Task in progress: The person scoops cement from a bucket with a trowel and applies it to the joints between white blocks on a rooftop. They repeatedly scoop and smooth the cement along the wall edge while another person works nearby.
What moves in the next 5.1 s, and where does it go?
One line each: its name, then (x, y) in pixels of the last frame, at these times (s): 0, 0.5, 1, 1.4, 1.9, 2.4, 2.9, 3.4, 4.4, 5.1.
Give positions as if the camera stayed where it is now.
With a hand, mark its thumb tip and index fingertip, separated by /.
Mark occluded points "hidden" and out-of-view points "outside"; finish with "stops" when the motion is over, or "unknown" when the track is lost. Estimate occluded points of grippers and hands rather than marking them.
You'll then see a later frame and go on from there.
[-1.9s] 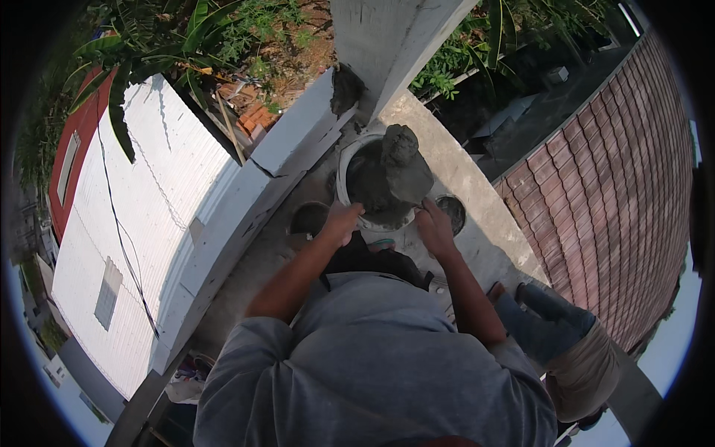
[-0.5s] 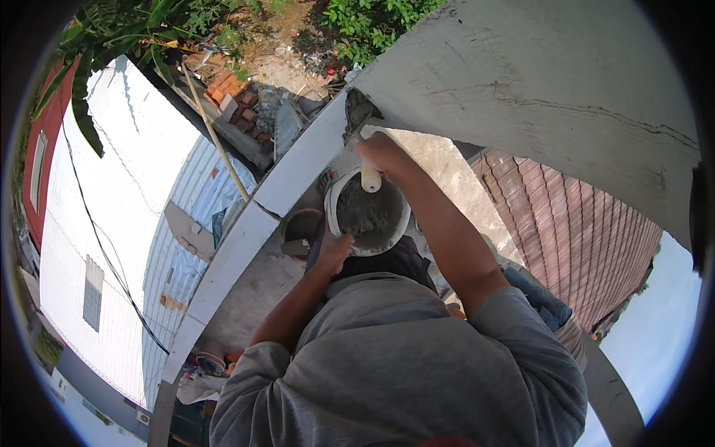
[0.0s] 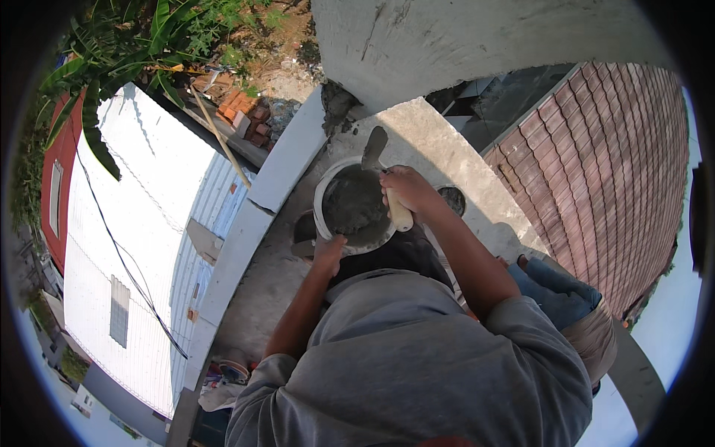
white cement bucket: (355, 206) (342, 218) (336, 217) (340, 219) (340, 219) (331, 222) (337, 220) stops
trowel with wooden handle: (381, 168) (365, 136) (347, 136) (342, 146) (359, 166) (342, 171) (354, 160) (353, 138) (366, 118) (356, 133)
left hand: (344, 240)/(338, 221) (334, 254)/(329, 241) (328, 251)/(327, 242) (330, 253)/(324, 237) (331, 253)/(325, 239) (324, 255)/(319, 243) (327, 254)/(322, 245) (327, 250)/(323, 240) stops
right hand: (380, 180)/(378, 180) (362, 137)/(362, 141) (340, 139)/(343, 142) (333, 154)/(334, 156) (355, 179)/(354, 176) (346, 171)/(345, 178) (353, 172)/(360, 176) (360, 153)/(370, 154) (370, 150)/(379, 145) (363, 151)/(372, 156)

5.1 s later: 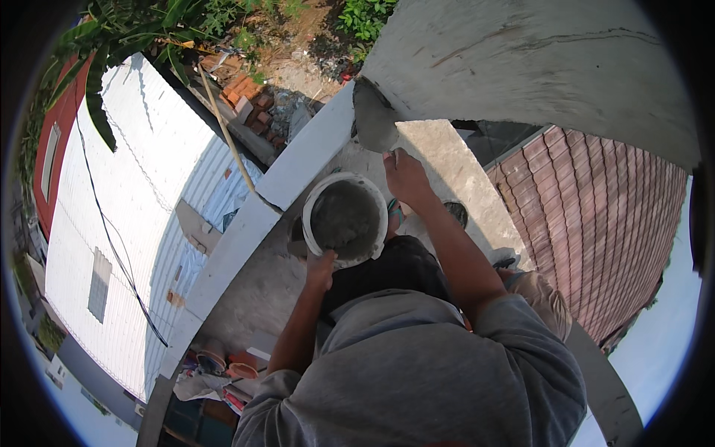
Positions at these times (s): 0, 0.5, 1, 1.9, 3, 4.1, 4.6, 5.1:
trowel with wooden handle: (382, 136) (375, 147) (375, 187) (392, 211) (372, 140) (347, 133) (356, 136) (358, 132)
left hand: (334, 254)/(327, 237) (332, 257)/(325, 242) (327, 257)/(326, 249) (334, 259)/(332, 251) (352, 240)/(342, 230) (347, 237)/(337, 229) (346, 240)/(341, 235) (348, 235)/(343, 228)
right hand: (387, 156)/(395, 163) (382, 163)/(388, 169) (389, 192)/(379, 204) (407, 246)/(410, 244) (376, 153)/(378, 152) (351, 153)/(350, 149) (360, 147)/(359, 148) (359, 130)/(357, 139)

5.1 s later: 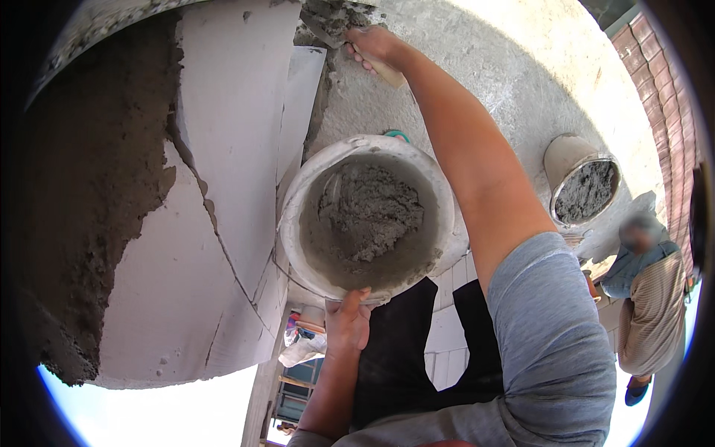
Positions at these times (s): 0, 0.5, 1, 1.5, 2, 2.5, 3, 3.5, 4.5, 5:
white cement bucket: (366, 220) (377, 219) (379, 217) (382, 215) (374, 211) (376, 210) (375, 208) (401, 198) (487, 365) (485, 381)
trowel with wooden handle: (344, 39) (384, 78) (392, 44) (388, 30) (429, 135) (438, 51) (448, 40) (487, 163) (530, 180) (525, 175)
left hand: (363, 291)/(355, 273) (371, 291)/(359, 265) (373, 291)/(359, 263) (375, 289)/(363, 261) (375, 277)/(358, 251) (374, 280)/(360, 252) (374, 277)/(360, 250) (379, 284)/(368, 251) (394, 432)/(352, 429) outside/(317, 432)
right hand: (346, 34)/(350, 53) (404, 79)/(414, 91) (409, 47)/(420, 48) (397, 47)/(412, 51) (465, 177)/(479, 165) (452, 72)/(464, 78) (466, 67)/(475, 69) (527, 315)/(543, 303) (485, 444)/(506, 420) outside

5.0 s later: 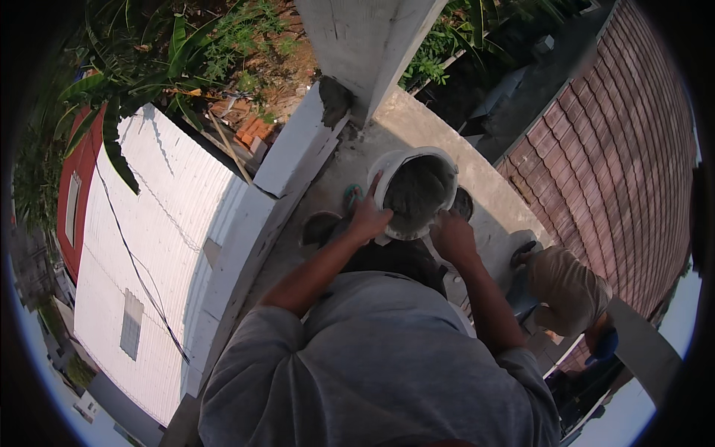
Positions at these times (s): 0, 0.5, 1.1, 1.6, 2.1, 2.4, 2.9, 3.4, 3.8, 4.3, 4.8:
white cement bucket: (413, 192) (420, 210) (427, 235) (444, 265) (438, 253) stops
trowel with wooden handle: (425, 207) (430, 235) (436, 269) stops
left hand: (387, 212)/(377, 174) (406, 235)/(405, 201) (403, 266)/(399, 237) (378, 252)/(366, 233) (367, 215)/(360, 210) (387, 201)/(377, 191) (427, 190)/(419, 182) (440, 200)/(430, 193) (428, 230)/(420, 228) (441, 245)/(430, 236) (439, 247)/(424, 240)
right hand: (434, 228)/(439, 223) (417, 205)/(411, 205) (452, 254)/(446, 259) (458, 267)/(448, 270) (448, 261)/(441, 259) (429, 271)/(426, 272) (358, 326)/(345, 323) (388, 409)/(378, 393) (387, 396)/(376, 391) stops

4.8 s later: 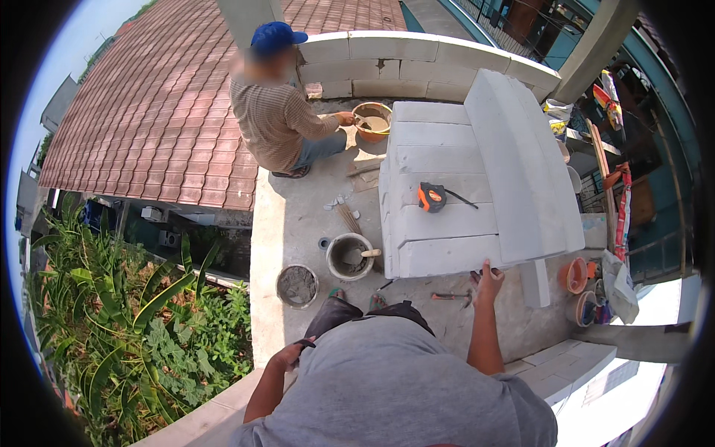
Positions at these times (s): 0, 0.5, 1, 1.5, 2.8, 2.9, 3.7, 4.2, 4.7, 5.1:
left hand: (308, 339)/(316, 344) (296, 338)/(298, 337) (276, 334)/(278, 338) (277, 312)/(277, 314) (294, 304)/(292, 300) (299, 303)/(296, 300) (324, 288)/(321, 287) (320, 280)/(318, 282) (307, 293)/(306, 293) (312, 289)/(311, 293)
right hand: (487, 260)/(490, 268) (488, 275)/(483, 276) (424, 316)/(425, 322) (402, 352)/(395, 352) (417, 334)/(419, 338) (421, 334)/(424, 339) (445, 358)/(448, 358) (443, 353)/(445, 355) (440, 346)/(443, 350) (441, 340)/(445, 348)

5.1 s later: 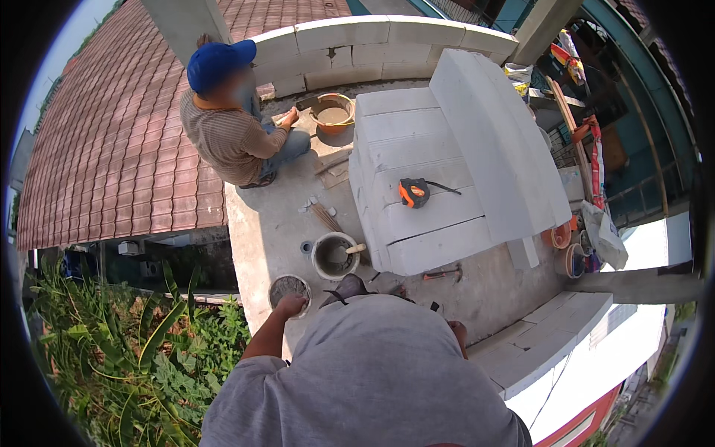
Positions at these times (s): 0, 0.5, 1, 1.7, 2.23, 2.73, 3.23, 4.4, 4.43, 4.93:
left hand: (305, 301)/(305, 304) (304, 298)/(302, 299) (298, 292)/(297, 289) (299, 293)/(296, 290) (300, 294)/(298, 293) (301, 293)/(299, 292) (300, 295)/(300, 296) (315, 308)/(316, 310) (315, 308)/(317, 310) (333, 286)/(328, 288)
right hand: (442, 323)/(448, 329) (435, 340)/(439, 340) (422, 342)/(428, 349) (418, 355)/(421, 353) (419, 357)/(422, 349) (413, 359)/(422, 350) (421, 357)/(424, 350) (422, 351)/(427, 352) (421, 351)/(426, 353) (418, 351)/(419, 355)

